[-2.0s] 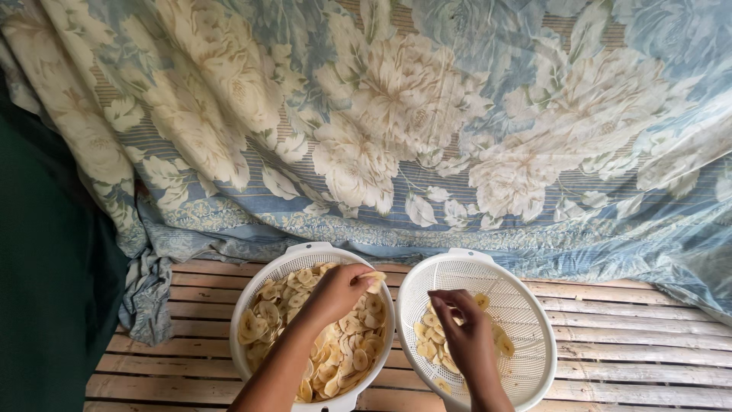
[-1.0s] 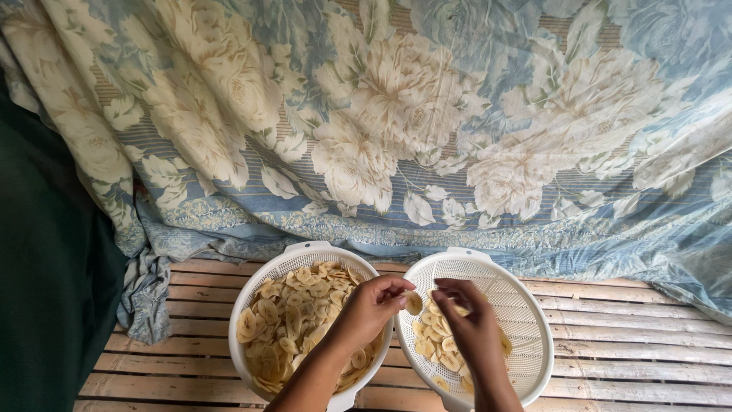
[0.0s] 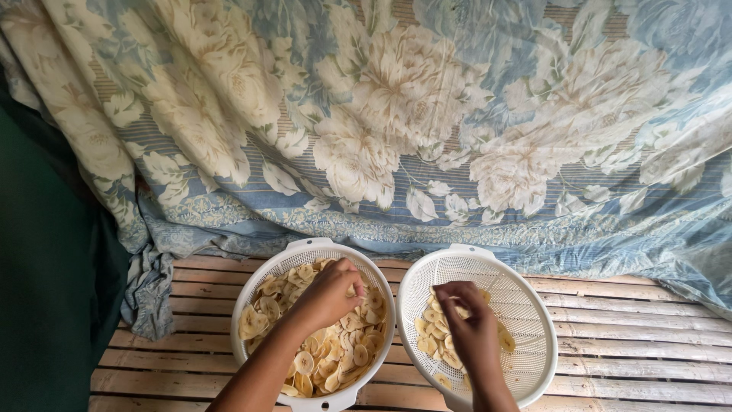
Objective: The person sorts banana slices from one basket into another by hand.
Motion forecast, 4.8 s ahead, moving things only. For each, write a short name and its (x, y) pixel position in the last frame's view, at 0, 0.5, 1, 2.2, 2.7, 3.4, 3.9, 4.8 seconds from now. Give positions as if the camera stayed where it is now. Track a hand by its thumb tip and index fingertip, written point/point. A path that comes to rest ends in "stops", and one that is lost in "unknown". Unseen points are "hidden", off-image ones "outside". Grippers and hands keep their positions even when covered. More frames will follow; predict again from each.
banana slice: (352, 291) (387, 305) (397, 286) hidden hidden hidden hidden hidden
long banana slice: hidden (389, 307) (419, 396) hidden (409, 302) hidden hidden hidden
banana slice: hidden hidden hidden hidden hidden (373, 303) (357, 284) hidden
left hand: (363, 301)/(356, 296) (387, 293)/(383, 290) (392, 287)/(395, 281) outside/(424, 411) (404, 309)/(401, 303) (374, 304)/(369, 304) (343, 285)/(346, 282) (342, 333)/(343, 308)
right hand: (438, 295)/(433, 294) (395, 302)/(391, 290) (454, 286)/(450, 277) (427, 314)/(422, 309) (421, 306)/(416, 302) (384, 308)/(380, 297) (358, 327)/(358, 319) (463, 287)/(456, 279)

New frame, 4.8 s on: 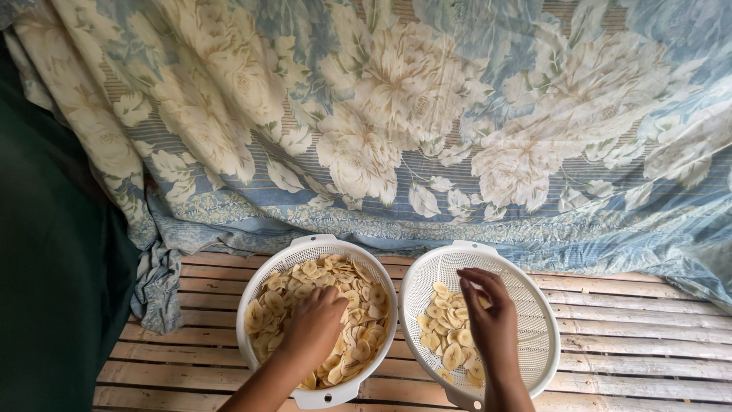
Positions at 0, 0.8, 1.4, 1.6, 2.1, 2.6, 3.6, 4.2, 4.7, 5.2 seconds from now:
small stack of banana slices: hidden (370, 294) (371, 307) (372, 309) (368, 302) (377, 292) (366, 296) (376, 309) (383, 312) (387, 311)
left hand: (341, 330)/(342, 305) (372, 295)/(376, 291) (371, 294)/(375, 296) (368, 297)/(378, 297) (363, 286)/(371, 285) (370, 285)/(378, 286) (374, 307)/(372, 291) (384, 312)/(386, 305) (386, 322)/(385, 288) (393, 318)/(399, 305)
right hand: (460, 284)/(453, 276) (384, 295)/(379, 289) (388, 305)/(381, 296) (389, 304)/(386, 297) (417, 291)/(412, 285) (385, 311)/(385, 296) (452, 290)/(447, 275) (422, 288)/(417, 285) (419, 305)/(414, 292) (398, 314)/(399, 309)

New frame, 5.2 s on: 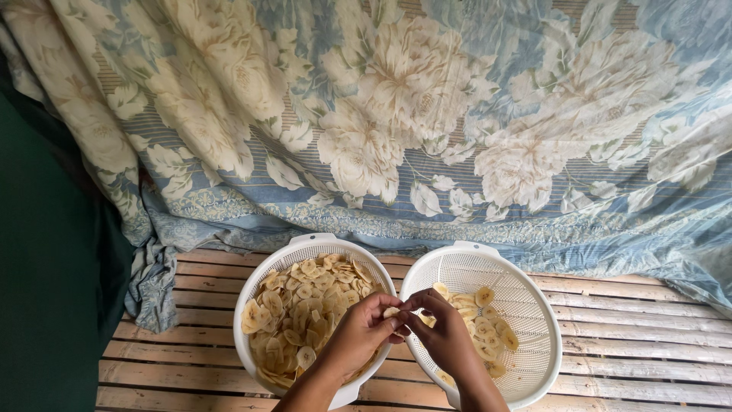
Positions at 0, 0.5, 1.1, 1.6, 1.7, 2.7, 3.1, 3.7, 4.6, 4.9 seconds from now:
small stack of banana slices: (391, 312) (389, 310) (460, 283) hidden hidden hidden hidden hidden hidden hidden
clump of banana slices: hidden hidden hidden hidden (315, 270) (313, 251) (359, 277) (399, 288) (405, 304) (396, 286)
left hand: (397, 320)/(403, 306) (389, 316)/(394, 311) (297, 268)/(318, 258) (300, 275)/(324, 269) (302, 275)/(326, 269) (306, 248)/(311, 235) (352, 272)/(362, 264) (395, 294)/(403, 274) (394, 293)/(406, 289) (398, 297)/(407, 286)
right hand: (403, 316)/(403, 311) (401, 318)/(399, 315) (467, 287)/(468, 286) (466, 287)/(464, 283) (467, 287)/(465, 283) (456, 291)/(451, 282) (433, 307)/(431, 292) (430, 289)/(420, 273) (451, 287)/(455, 281) (397, 303)/(394, 280)

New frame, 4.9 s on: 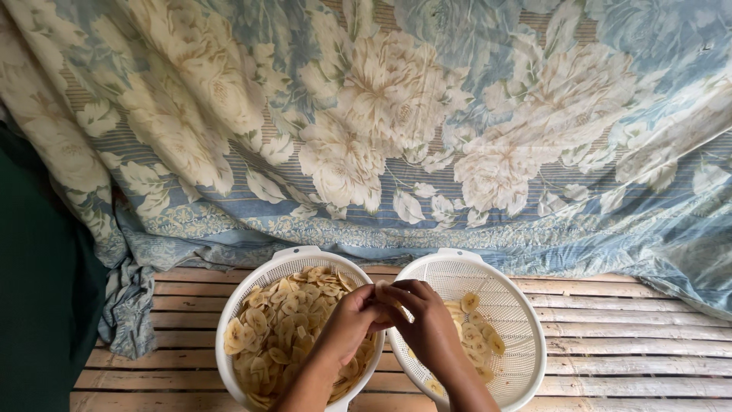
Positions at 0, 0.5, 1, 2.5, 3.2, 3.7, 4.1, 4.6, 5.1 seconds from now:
left hand: (386, 304)/(394, 292) (384, 295)/(390, 291) (377, 293)/(384, 285) (373, 294)/(376, 282) (365, 292)/(373, 289) (377, 300)/(374, 290) (373, 297)/(372, 289) (388, 310)/(380, 286) (376, 296)/(374, 282)
right hand: (385, 309)/(382, 287) (390, 290)/(397, 272) (451, 280)/(454, 281) (394, 309)/(397, 286) (395, 308)/(397, 302) (400, 311)/(405, 303) (431, 301)/(433, 294) (401, 323)/(407, 315) (396, 295)/(400, 272)

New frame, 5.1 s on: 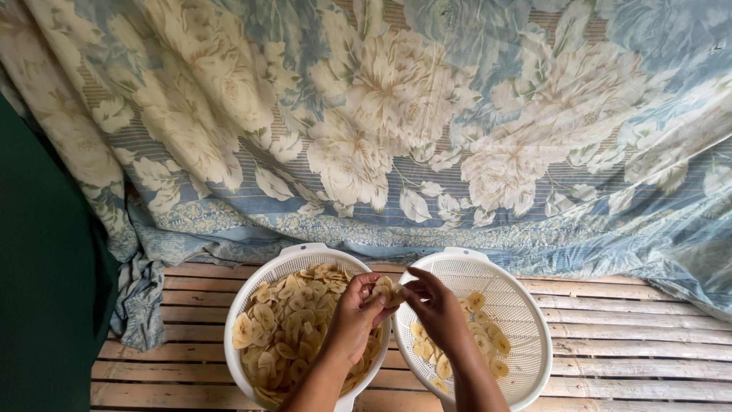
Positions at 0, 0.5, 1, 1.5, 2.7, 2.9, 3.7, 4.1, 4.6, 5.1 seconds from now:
clump of banana slices: (387, 291) (380, 290) (397, 301) (387, 295) hidden hidden hidden hidden hidden hidden
large handful of banana slices: hidden hidden hidden hidden hidden hidden (326, 305) (332, 309) (340, 284) (330, 309)
left hand: (383, 294)/(382, 279) (376, 290)/(379, 287) (394, 303)/(397, 291) (378, 292)/(380, 287) (355, 347)/(356, 334) (335, 346)/(334, 332) (333, 327)/(334, 312) (341, 311)/(341, 295) (300, 281)/(333, 277) (301, 285)/(330, 277)
right hand: (404, 292)/(408, 270) (428, 284)/(421, 277) (406, 295)/(405, 289) (417, 283)/(417, 280) (364, 312)/(361, 301) (292, 367)/(282, 330) (323, 335)/(311, 302) (328, 328)/(319, 309) (351, 281)/(349, 266) (331, 301)/(329, 276)

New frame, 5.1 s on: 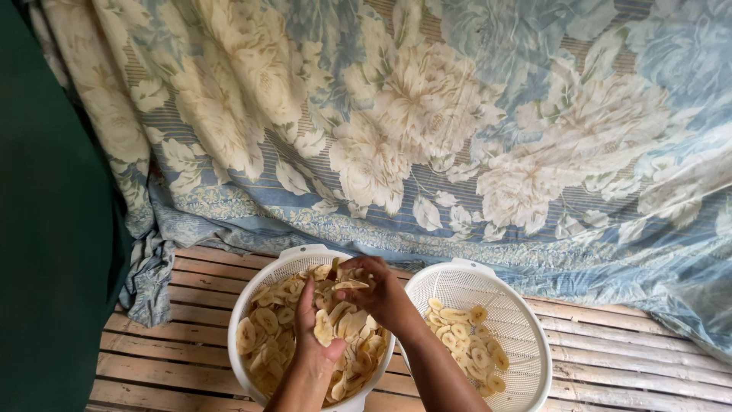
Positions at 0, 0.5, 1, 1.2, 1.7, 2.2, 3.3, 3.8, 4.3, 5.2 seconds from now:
large handful of banana slices: (335, 303) (343, 298) (353, 295) (355, 296) (359, 299) (377, 314) (376, 314) (377, 319) (379, 317) (393, 299)
left hand: (309, 277)/(338, 273) (336, 270)/(350, 266) (343, 276)/(359, 266) (347, 279)/(359, 266) (347, 283)/(359, 269) (371, 292)/(390, 288) (373, 289)/(387, 287) (375, 290)/(381, 286) (377, 293)/(388, 292) (392, 270)/(400, 270)
right hand: (337, 295)/(338, 271) (361, 288)/(359, 276) (357, 318)/(349, 300) (359, 310)/(355, 297) (373, 308)/(364, 290) (390, 268)/(385, 267) (386, 270)/(381, 264) (395, 293)/(386, 276) (393, 286)/(386, 275) (401, 264)/(399, 256)

